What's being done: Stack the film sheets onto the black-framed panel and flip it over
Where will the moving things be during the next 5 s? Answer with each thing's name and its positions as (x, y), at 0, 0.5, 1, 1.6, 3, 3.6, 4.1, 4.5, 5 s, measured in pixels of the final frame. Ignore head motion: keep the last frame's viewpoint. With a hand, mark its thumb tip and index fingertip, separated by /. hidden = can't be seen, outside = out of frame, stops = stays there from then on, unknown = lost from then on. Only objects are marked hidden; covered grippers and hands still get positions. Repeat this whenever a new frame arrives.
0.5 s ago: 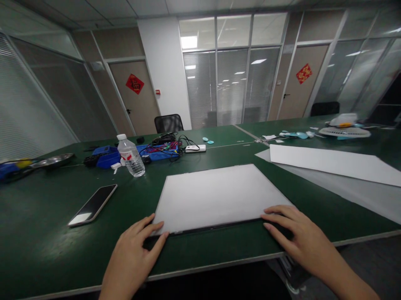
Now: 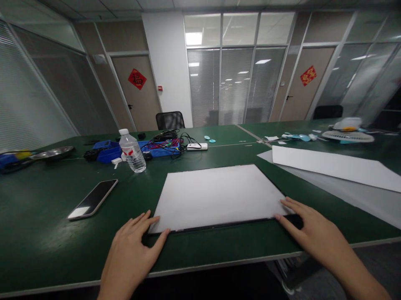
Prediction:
opaque white sheet: (333, 165) (333, 165) (335, 165) (262, 178) (212, 194) stops
translucent film sheet: (345, 189) (345, 189) (345, 189) (345, 189) (345, 189) (345, 189) (345, 189) (328, 179) (228, 179)
left hand: (166, 229)/(158, 218) (165, 227)/(152, 212) (165, 228)/(157, 218) (163, 228)/(156, 218) (164, 228)/(157, 215) (163, 226)/(157, 217) (163, 227)/(155, 216) (163, 228)/(153, 216) (163, 225)/(151, 213)
right hand: (278, 215)/(282, 203) (278, 194)/(275, 184) (288, 167)/(289, 166) (242, 200)/(234, 197) (254, 219)/(247, 202) (269, 214)/(271, 199) unknown

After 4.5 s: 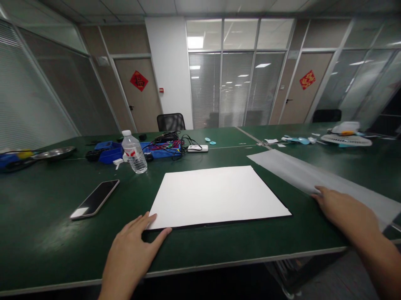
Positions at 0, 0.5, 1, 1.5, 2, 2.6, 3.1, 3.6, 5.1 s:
black-framed display panel: (214, 196) (214, 196) (214, 196) (214, 196) (213, 195) (219, 190) (227, 192) (224, 195) hidden
opaque white sheet: (214, 195) (214, 195) (214, 195) (214, 195) (213, 194) (218, 188) (226, 191) (224, 193) hidden
translucent film sheet: (323, 181) (228, 181) (221, 201) (219, 194) (213, 194) (219, 188) (227, 190) (224, 193) hidden
left hand: (165, 227)/(155, 216) (165, 225)/(153, 213) (163, 227)/(153, 211) (166, 228)/(158, 214) (165, 227)/(158, 217) (163, 226)/(157, 216) (161, 232)/(163, 214) (162, 228)/(163, 215) (155, 226)/(155, 219)
right hand: (314, 193)/(316, 191) (273, 203)/(266, 196) (256, 230)/(248, 210) (249, 219)/(242, 208) (268, 207)/(273, 198) (294, 203)/(291, 189) (311, 203)/(311, 192) (299, 216)/(298, 198) unknown

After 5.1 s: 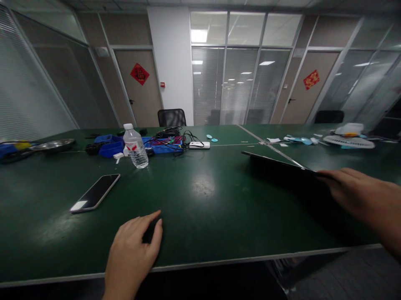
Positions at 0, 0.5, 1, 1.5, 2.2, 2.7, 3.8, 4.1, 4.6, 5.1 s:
black-framed display panel: hidden (313, 166) (283, 164) (233, 196) (219, 192) stops
opaque white sheet: hidden hidden (337, 170) (337, 170) (337, 170) (337, 170) (337, 170) (337, 170) (337, 170) (346, 179)
translucent film sheet: hidden hidden hidden (339, 171) (339, 171) (329, 173) (216, 189) stops
left hand: (160, 222)/(159, 215) (160, 222)/(160, 216) (161, 221)/(159, 213) (163, 225)/(162, 206) (173, 224)/(170, 222) (170, 224)/(168, 222) (169, 225)/(169, 217) (169, 223)/(168, 214) (167, 223)/(166, 213) (166, 222)/(163, 214)

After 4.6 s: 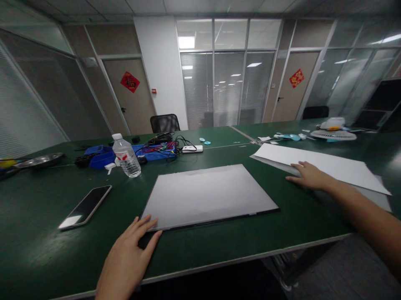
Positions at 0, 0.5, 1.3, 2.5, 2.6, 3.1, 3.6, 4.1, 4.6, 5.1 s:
translucent film sheet: hidden (321, 166) (321, 166) (321, 166) (321, 166) (321, 166) (322, 169) (269, 174) (241, 192) (226, 196)
opaque white sheet: (320, 165) (326, 172) (229, 194) (208, 195) stops
left hand: (158, 232)/(157, 222) (156, 231)/(153, 223) (156, 229)/(151, 212) (159, 233)/(157, 222) (160, 233)/(158, 224) (160, 233)/(158, 230) (160, 234)/(159, 229) (160, 233)/(159, 230) (160, 234)/(157, 230) (160, 234)/(158, 226)
right hand: (288, 177)/(292, 167) (298, 168)/(300, 172) (238, 220)/(226, 215) (270, 213)/(267, 200) (270, 214)/(267, 201) (294, 177)/(304, 169) (302, 173)/(303, 174) (278, 193)/(266, 186) (265, 214)/(257, 198) (272, 202)/(278, 188)

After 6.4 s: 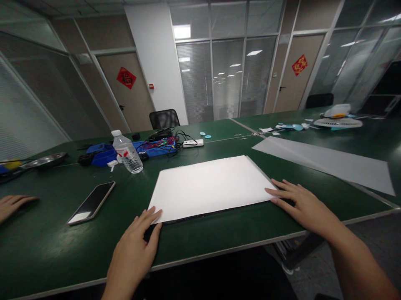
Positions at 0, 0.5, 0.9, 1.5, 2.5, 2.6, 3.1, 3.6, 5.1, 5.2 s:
translucent film sheet: (326, 159) (326, 159) (326, 159) (326, 159) (326, 159) (326, 159) (326, 159) (326, 159) (230, 183) (231, 183)
left hand: (159, 224)/(161, 212) (157, 223)/(161, 213) (160, 223)/(160, 215) (164, 223)/(160, 217) (162, 224)/(160, 218) (161, 224)/(160, 217) (161, 224)/(161, 217) (162, 223)/(161, 217) (160, 222)/(154, 207) (160, 222)/(154, 207)
right hand: (273, 200)/(265, 190) (274, 199)/(264, 189) (275, 197)/(264, 189) (274, 197)/(266, 189) (274, 198)/(266, 187) (274, 198)/(267, 186) (273, 198)/(268, 186) (331, 172)/(346, 172) (283, 194)/(277, 194) (286, 191)/(280, 191)

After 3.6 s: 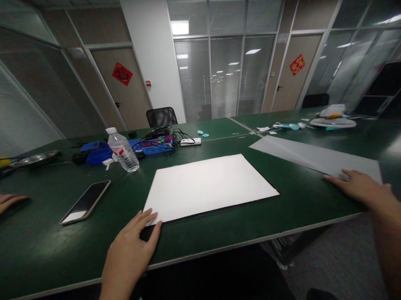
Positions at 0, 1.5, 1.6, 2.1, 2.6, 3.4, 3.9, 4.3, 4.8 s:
translucent film sheet: (320, 158) (227, 181) (228, 181) (218, 182) (207, 188) stops
left hand: (158, 222)/(158, 216) (156, 221)/(151, 206) (156, 221)/(151, 206) (157, 224)/(154, 210) (164, 225)/(157, 212) stops
right hand: (327, 171)/(340, 171) (280, 192)/(274, 192) (282, 190)/(277, 189) (275, 190)/(270, 186) (268, 195)/(265, 188) (267, 197)/(264, 185) (265, 198)/(262, 186) (265, 199)/(260, 186) (265, 198)/(263, 182)

